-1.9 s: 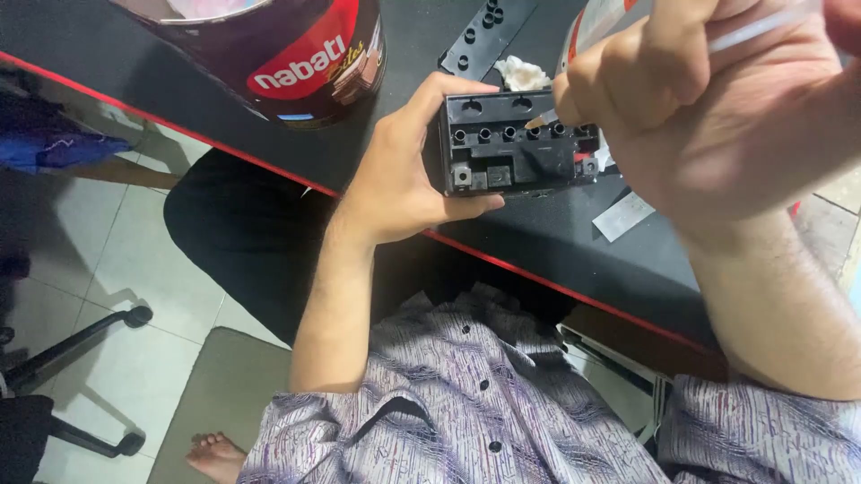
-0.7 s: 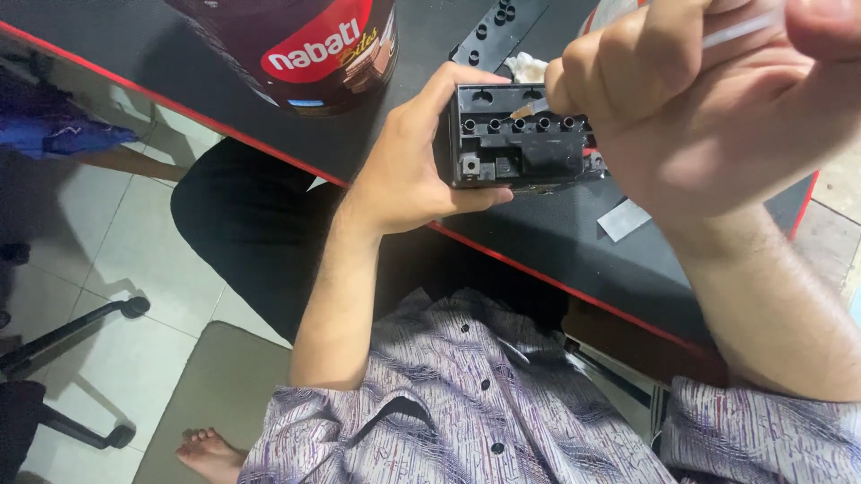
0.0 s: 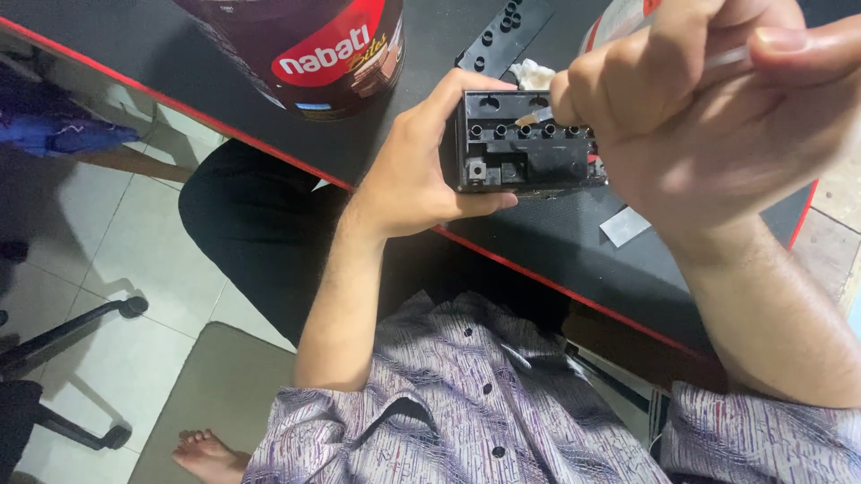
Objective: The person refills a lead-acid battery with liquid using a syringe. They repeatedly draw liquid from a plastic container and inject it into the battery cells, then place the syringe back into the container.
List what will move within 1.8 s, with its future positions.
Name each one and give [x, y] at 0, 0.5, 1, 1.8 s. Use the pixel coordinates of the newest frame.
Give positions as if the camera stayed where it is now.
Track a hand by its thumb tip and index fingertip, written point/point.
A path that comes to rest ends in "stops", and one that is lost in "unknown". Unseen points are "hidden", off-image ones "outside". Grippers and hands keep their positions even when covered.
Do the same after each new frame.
thin clear plastic syringe: [643, 86] [608, 92] [591, 95] [611, 89]
left hand: [523, 201]/[507, 94] [521, 200]/[503, 96] [519, 201]/[505, 95] [528, 206]/[488, 105]
right hand: [775, 47]/[683, 92] [727, 62]/[657, 96] [688, 72]/[643, 89] [725, 80]/[694, 73]

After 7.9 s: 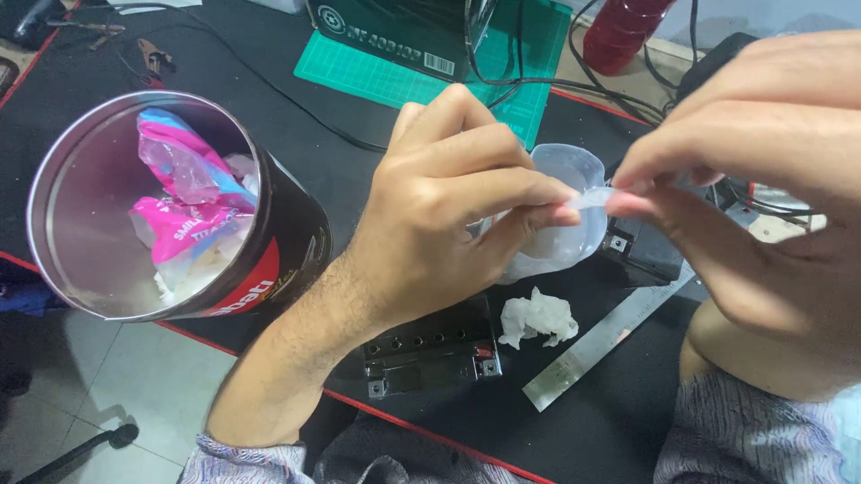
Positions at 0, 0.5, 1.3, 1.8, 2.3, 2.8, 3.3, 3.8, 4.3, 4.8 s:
left hand: [584, 207]/[571, 200] [562, 195]/[556, 194] [560, 203]/[565, 201] [563, 202]/[553, 201] [565, 202]/[552, 206] [567, 203]/[554, 207] [571, 205]/[558, 207] [568, 210]/[555, 207] [567, 201]/[571, 207] [566, 202]/[573, 204]

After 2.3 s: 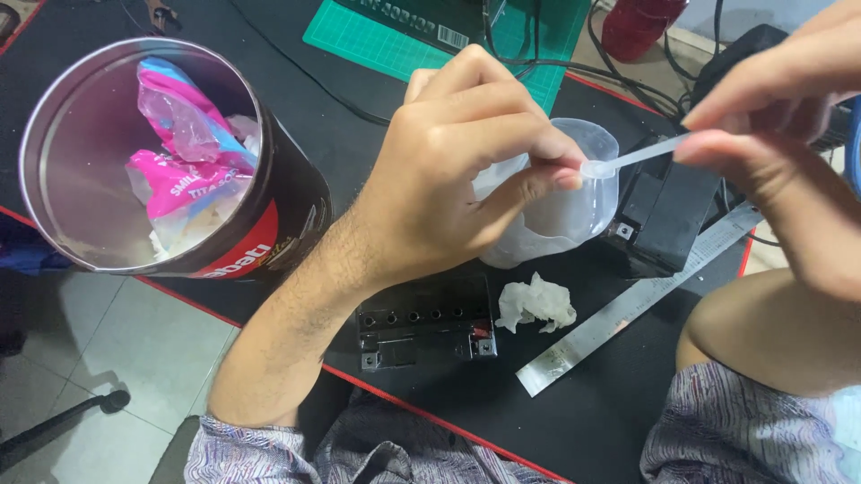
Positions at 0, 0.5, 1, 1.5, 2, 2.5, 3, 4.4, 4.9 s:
thin clear plastic syringe: [600, 168] [598, 169] [602, 169] [602, 172] [605, 164] [607, 164] [607, 166] [642, 71] hidden
left hand: [582, 166]/[568, 169] [583, 168]/[570, 171] [588, 170]/[574, 171] [584, 175]/[571, 170] [585, 162]/[588, 170] [583, 166]/[590, 168] [583, 176]/[599, 141] [350, 408]/[291, 282] [415, 365]/[386, 280]
right hand: [665, 139]/[698, 141] [676, 129]/[701, 132] [667, 114]/[697, 135] [710, 106]/[730, 113] [678, 103]/[705, 130] [678, 107]/[709, 136] [714, 116]/[735, 114] [720, 13]/[703, 18] unknown

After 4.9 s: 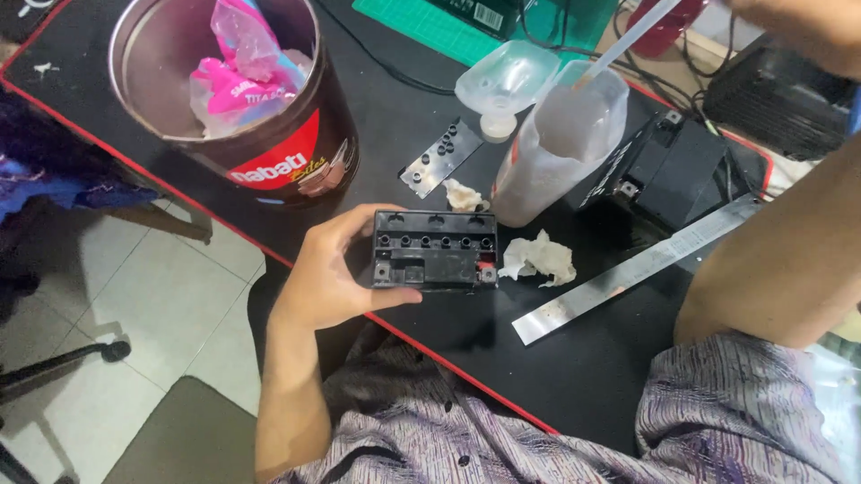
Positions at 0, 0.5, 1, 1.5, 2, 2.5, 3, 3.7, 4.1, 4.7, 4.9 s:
thin clear plastic syringe: hidden hidden hidden [487, 171] [445, 177] [420, 200] [431, 198] [369, 203] [371, 201] [324, 209] [340, 205]
left hand: [421, 298]/[405, 216] [434, 303]/[399, 234] [429, 303]/[395, 229] stops

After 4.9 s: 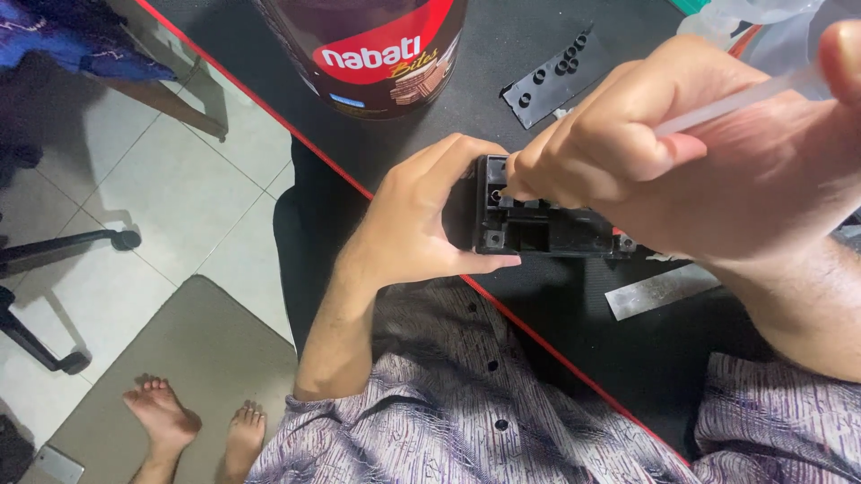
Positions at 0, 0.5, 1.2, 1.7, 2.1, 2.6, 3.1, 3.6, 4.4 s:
thin clear plastic syringe: [662, 129] [703, 133] [700, 129] [719, 116] [739, 131] [737, 126] [709, 143] [767, 146] [737, 156]

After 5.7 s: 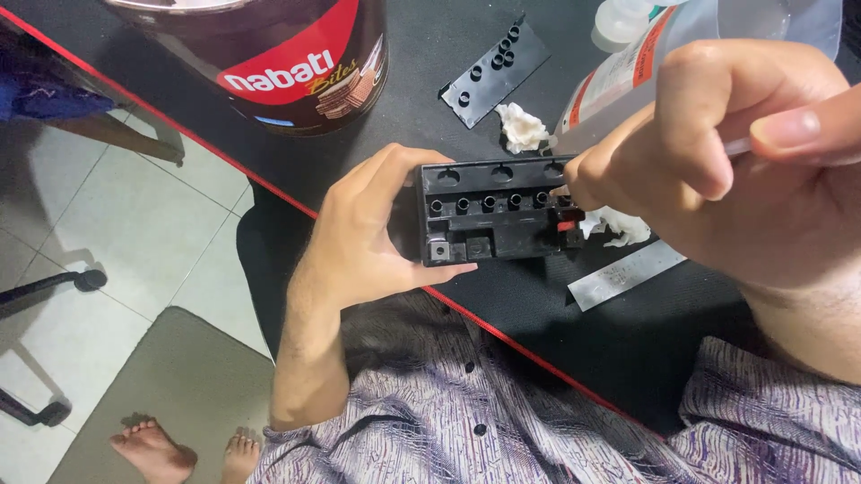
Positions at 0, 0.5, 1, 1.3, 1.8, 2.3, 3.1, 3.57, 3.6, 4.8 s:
thin clear plastic syringe: [679, 163] [732, 156] [706, 160] [692, 163] [708, 163] [635, 237] [675, 192] [580, 256] [574, 257] [556, 256]
left hand: [480, 262]/[446, 169] [479, 261]/[446, 170] [480, 258]/[447, 170] [479, 261]/[447, 169] [481, 282]/[444, 151] [463, 299]/[454, 283] [630, 76]/[642, 90] [650, 312]/[678, 287] [638, 309]/[678, 291] [603, 277]/[664, 303]
right hand: [762, 135]/[722, 172] [823, 131]/[789, 174] [790, 129]/[759, 173] [765, 151]/[752, 168] outside/[826, 187] [674, 281]/[689, 287] [619, 139]/[666, 187] [605, 272]/[640, 263] [603, 280]/[636, 268] [578, 281]/[609, 270]

